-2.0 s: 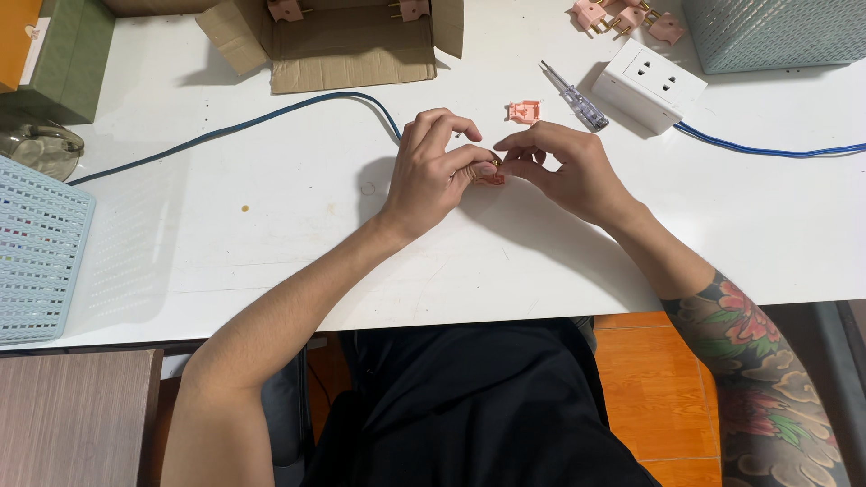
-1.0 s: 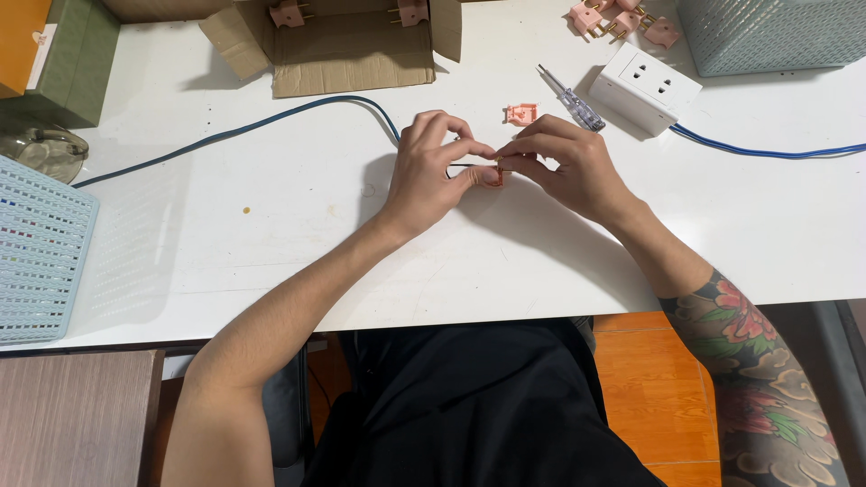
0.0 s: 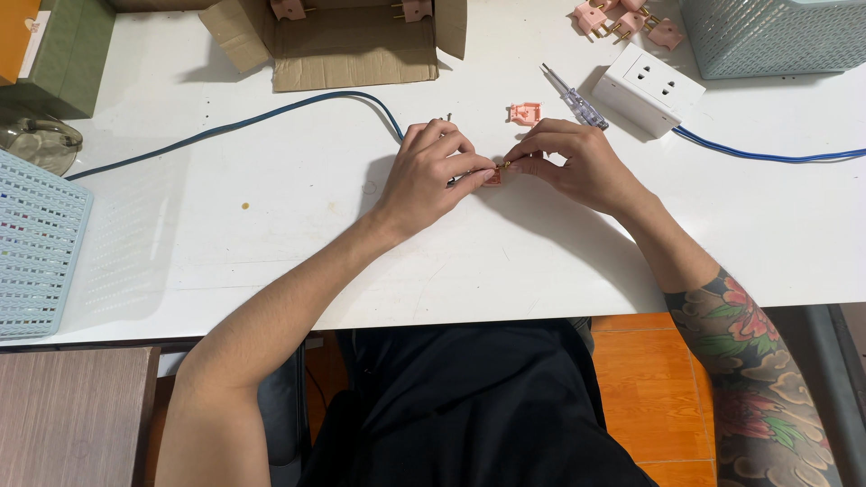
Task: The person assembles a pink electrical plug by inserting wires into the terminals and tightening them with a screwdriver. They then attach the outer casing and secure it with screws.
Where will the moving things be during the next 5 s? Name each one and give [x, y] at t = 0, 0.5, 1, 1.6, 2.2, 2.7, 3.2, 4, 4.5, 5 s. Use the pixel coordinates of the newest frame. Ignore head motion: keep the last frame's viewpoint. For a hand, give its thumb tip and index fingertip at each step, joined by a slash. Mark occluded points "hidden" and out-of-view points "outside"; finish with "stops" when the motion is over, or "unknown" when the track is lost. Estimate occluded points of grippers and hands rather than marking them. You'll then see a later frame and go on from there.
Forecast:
right hand: [513, 168]/[509, 159] [510, 170]/[508, 162] [504, 173]/[501, 165] [509, 170]/[502, 163] [511, 169]/[504, 163] [510, 168]/[505, 162] [508, 168]/[504, 164] [508, 174]/[497, 169] [511, 181]/[502, 174] [513, 182]/[504, 177]

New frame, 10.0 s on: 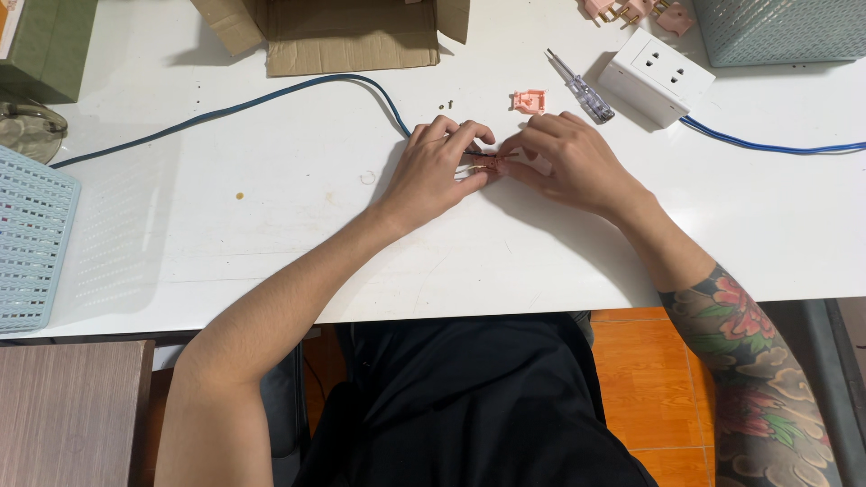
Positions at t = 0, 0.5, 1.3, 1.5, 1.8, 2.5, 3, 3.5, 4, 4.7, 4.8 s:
clear-handled tester screwdriver: [579, 87] [579, 87] [579, 87] [579, 87] [579, 87] [577, 86] [607, 43] [583, 90] [547, 118] [545, 122] [542, 127]
right hand: [505, 168]/[509, 159] [505, 167]/[511, 159] [509, 167]/[510, 161] [503, 167]/[507, 159] [507, 165]/[509, 160] [570, 107]/[588, 85] [623, 66]/[631, 60] [610, 70]/[608, 41] [565, 106]/[562, 83] [562, 115]/[550, 85] [560, 120]/[545, 85]

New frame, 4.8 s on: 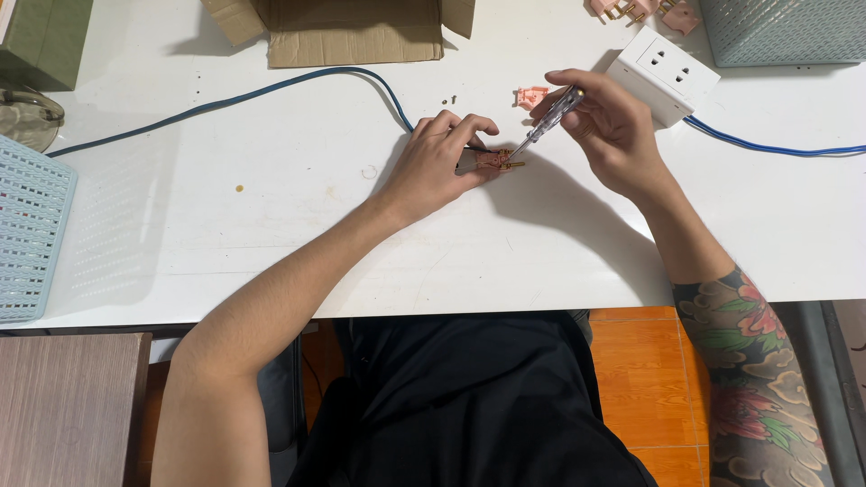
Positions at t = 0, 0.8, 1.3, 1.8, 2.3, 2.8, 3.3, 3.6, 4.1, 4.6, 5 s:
clear-handled tester screwdriver: [547, 123] [525, 135] [528, 133] [527, 137] [531, 140] [617, 29] [585, 77] stops
small pink clamp piece: [539, 117] [539, 117] [539, 117] [539, 117] [539, 117] [539, 117] [539, 117] [539, 117] [533, 135] [532, 143] [504, 162]
dark blue power cable: [268, 88] [260, 91] stops
left hand: [500, 172]/[493, 138] [497, 174]/[493, 137] [505, 176]/[494, 139] [505, 174]/[494, 137] [505, 175]/[494, 138] [503, 175]/[489, 110] [380, 48]/[382, 45] [408, 65]/[406, 60] [422, 79]/[415, 71] [476, 157]/[471, 117] [483, 188]/[480, 140]
right hand: [565, 116]/[551, 80] [553, 112]/[539, 107] [560, 108]/[535, 98] [538, 125]/[546, 112] [539, 126]/[553, 115] [642, 33]/[665, 59] [595, 111]/[607, 83] [553, 111]/[562, 93] [540, 132]/[537, 123] [536, 159]/[533, 131] [510, 178]/[504, 149]

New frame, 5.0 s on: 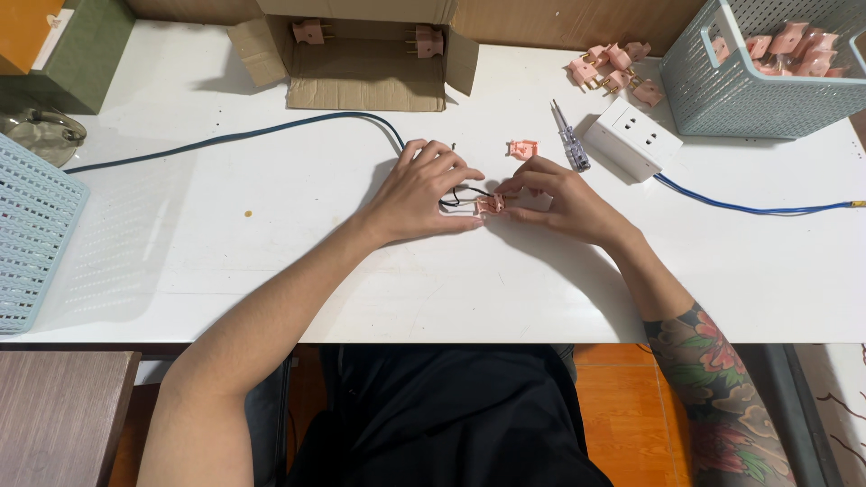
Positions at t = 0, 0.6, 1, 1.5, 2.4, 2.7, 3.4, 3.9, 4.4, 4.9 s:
small dark screw: [462, 163] [462, 163] [462, 163] [462, 163] [462, 163] [462, 163] [462, 163] [462, 163] [465, 159] [497, 178]
left hand: [480, 222]/[478, 180] [482, 211]/[474, 190] [481, 211]/[474, 191] [481, 210]/[474, 193] [481, 209]/[479, 196] [482, 209]/[478, 195] [428, 137]/[430, 130] [458, 154]/[457, 152] [471, 154]/[462, 154] [498, 171]/[496, 185]
right hand: [504, 215]/[499, 189] [501, 213]/[500, 188] [498, 212]/[499, 189] [500, 209]/[499, 185] [501, 208]/[500, 190] [501, 208]/[501, 189] [501, 211]/[499, 187] [519, 178]/[515, 168] [517, 172]/[513, 165] [504, 181]/[504, 177]

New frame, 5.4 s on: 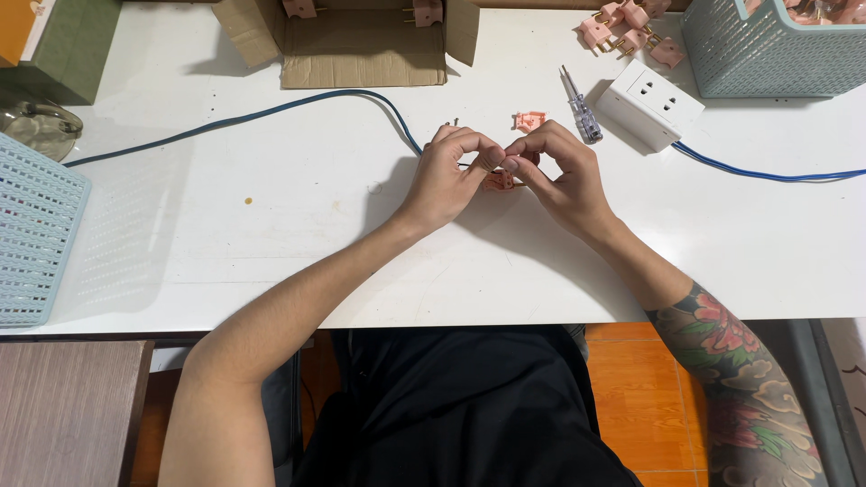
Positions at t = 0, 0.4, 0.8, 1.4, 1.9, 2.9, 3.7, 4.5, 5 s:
clear-handled tester screwdriver: [580, 107] [580, 107] [580, 107] [580, 107] [580, 107] [580, 107] [590, 90] [558, 146] [554, 149]
small dark screw: [505, 153] [507, 157] [512, 169] [510, 174] [509, 178] hidden [507, 183] stops
left hand: [504, 150]/[503, 165] [504, 149]/[501, 156] [508, 190]/[505, 170] [501, 188]/[504, 179] [507, 189]/[506, 175] [507, 190]/[506, 176] [510, 190]/[509, 181] stops
right hand: [507, 160]/[507, 154] [507, 162]/[512, 154] [523, 177]/[522, 169] [517, 182]/[518, 173] [509, 181]/[520, 175] [516, 173]/[524, 164] [596, 95]/[608, 94] [574, 141]/[565, 137] [567, 144]/[560, 141]

